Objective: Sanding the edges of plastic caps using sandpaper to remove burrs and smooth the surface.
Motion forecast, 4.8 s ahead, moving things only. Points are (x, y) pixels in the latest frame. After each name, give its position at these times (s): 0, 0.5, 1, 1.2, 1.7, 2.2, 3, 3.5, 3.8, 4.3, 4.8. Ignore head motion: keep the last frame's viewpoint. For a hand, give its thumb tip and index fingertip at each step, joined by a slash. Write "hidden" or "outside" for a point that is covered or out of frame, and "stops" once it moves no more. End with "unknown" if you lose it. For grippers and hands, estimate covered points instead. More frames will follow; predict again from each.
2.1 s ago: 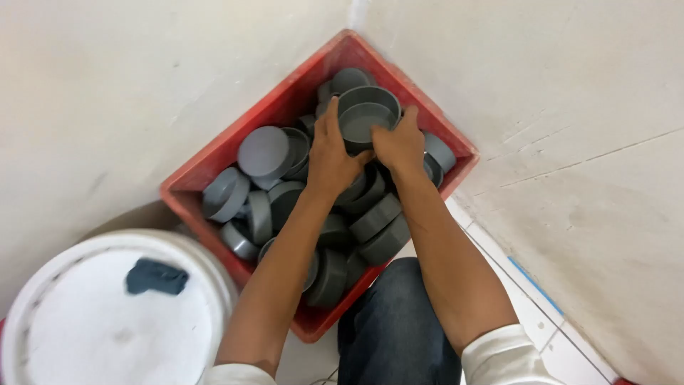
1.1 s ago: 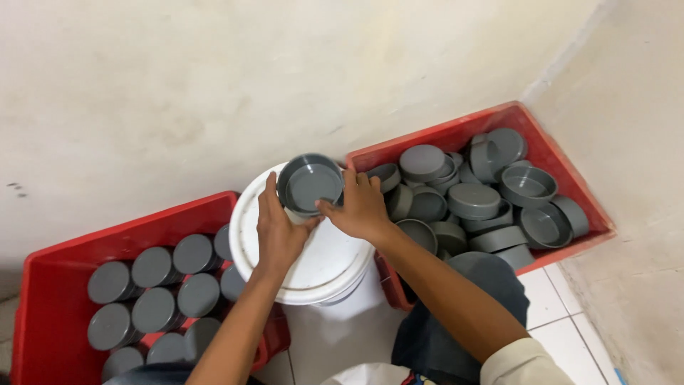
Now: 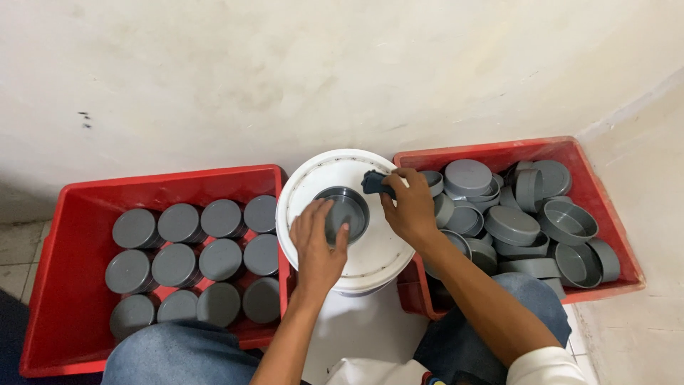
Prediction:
gray plastic cap: (341, 215) (338, 212) (338, 212) (338, 212) (338, 212) (338, 212) (355, 218) stops
dark blue sandpaper piece: (377, 183) (362, 211) (367, 223) (358, 225) (348, 222) (351, 209) (359, 203) hidden hidden hidden hidden
left hand: (345, 227)/(332, 201) (354, 219)/(351, 201) (365, 223)/(362, 215) (359, 223)/(357, 215) (344, 211)/(346, 204) (345, 212)/(323, 195) (364, 255)/(326, 196) stops
right hand: (388, 193)/(385, 184) (375, 223)/(375, 206) (379, 207)/(375, 200) (367, 219)/(361, 214) (357, 230)/(353, 228) (364, 215)/(360, 209) (367, 217)/(360, 207) (347, 232)/(342, 230) (361, 214)/(351, 206) (365, 221)/(358, 212) (366, 243)/(356, 236)

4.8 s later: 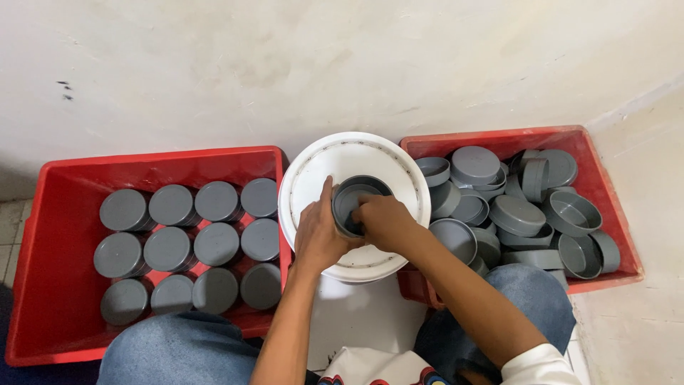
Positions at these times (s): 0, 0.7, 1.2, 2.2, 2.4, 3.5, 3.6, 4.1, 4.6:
right hand: (369, 233)/(359, 225) (355, 219)/(343, 218) (363, 202)/(358, 198) (367, 209)/(363, 202) (367, 228)/(357, 221) (358, 215)/(352, 211) (363, 205)/(359, 200) (366, 196)/(371, 196) (347, 216)/(342, 210)

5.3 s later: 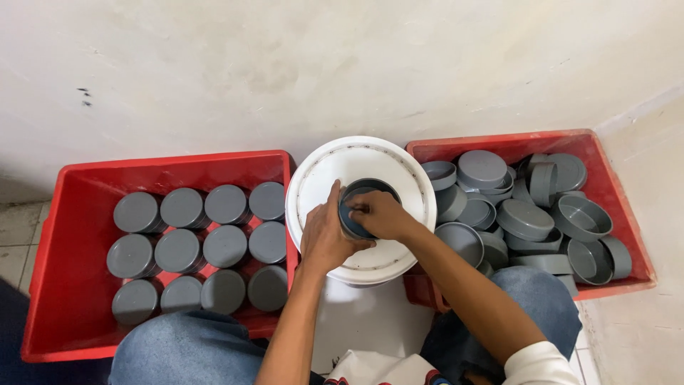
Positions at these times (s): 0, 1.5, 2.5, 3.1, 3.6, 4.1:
right hand: (349, 214)/(343, 209) (357, 203)/(354, 197) (368, 208)/(362, 201) (363, 224)/(351, 218) (384, 219)/(382, 206) (360, 219)/(353, 217)

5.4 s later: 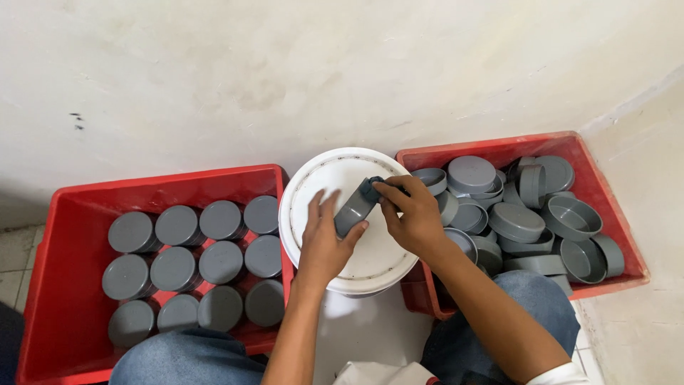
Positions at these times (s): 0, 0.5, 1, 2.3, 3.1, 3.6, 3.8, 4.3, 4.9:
gray plastic cap: (357, 209) (353, 200) (351, 206) (357, 201) (357, 203) (366, 197) stops
dark blue sandpaper piece: (371, 188) (387, 189) (364, 190) (380, 182) (366, 194) (397, 175) (395, 185) (365, 195) (395, 184)
left hand: (367, 223)/(338, 191) (350, 219)/(339, 186) (354, 222)/(341, 187) (349, 225)/(340, 193) (356, 221)/(346, 189) stops
right hand: (387, 194)/(376, 184) (390, 189)/(389, 177) (372, 198)/(364, 186) (382, 184)/(377, 173) (369, 205)/(356, 195) (397, 175)/(397, 167) (396, 184)/(391, 178) (366, 206)/(353, 199) (398, 180)/(394, 175)

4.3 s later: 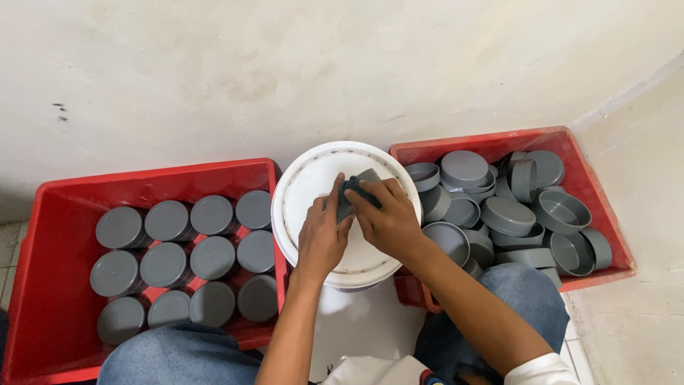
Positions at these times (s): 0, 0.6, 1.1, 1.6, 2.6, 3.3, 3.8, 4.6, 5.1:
gray plastic cap: (358, 194) (361, 194) (359, 194) (362, 193) (358, 193) (357, 195) (360, 187) (357, 206) (354, 213)
dark blue sandpaper piece: (359, 189) (390, 179) (367, 183) (391, 171) (364, 177) (378, 172) (341, 204) (390, 184) (380, 190)
left hand: (352, 215)/(339, 177) (350, 217)/(342, 181) (353, 219)/(345, 179) (350, 218)/(341, 185) (352, 219)/(340, 188) (353, 217)/(342, 185) (338, 227)/(322, 180) (334, 210)/(326, 189) (371, 236)/(331, 190)
right hand: (360, 201)/(347, 194) (392, 175)/(388, 170) (370, 196)/(358, 186) (395, 169)/(392, 161) (369, 190)/(359, 180) (380, 178)/(375, 169) (344, 214)/(333, 209) (391, 183)/(387, 180) (382, 189)/(381, 186)

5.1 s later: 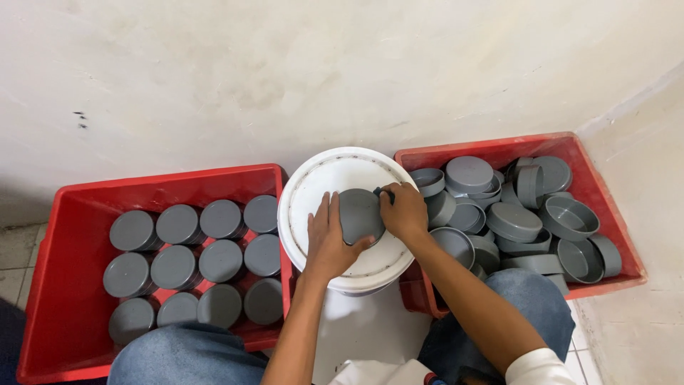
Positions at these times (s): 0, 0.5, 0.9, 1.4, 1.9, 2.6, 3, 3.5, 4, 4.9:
dark blue sandpaper piece: (384, 194) (372, 212) (367, 197) (380, 208) (344, 213) (351, 199) (368, 228) (377, 204) (346, 220) (396, 207)
left hand: (374, 239)/(336, 194) (370, 250)/(333, 192) (370, 252)/(331, 192) (368, 252)/(329, 191) (365, 253)/(327, 189) (368, 253)/(326, 189) stops
right hand: (385, 192)/(385, 190) (377, 224)/(370, 217) (372, 206)/(365, 199) (381, 218)/(376, 210) (349, 228)/(339, 223) (356, 210)/(348, 204) (376, 238)/(373, 236) (382, 216)/(379, 209) (356, 233)/(347, 228) (399, 211)/(399, 204)

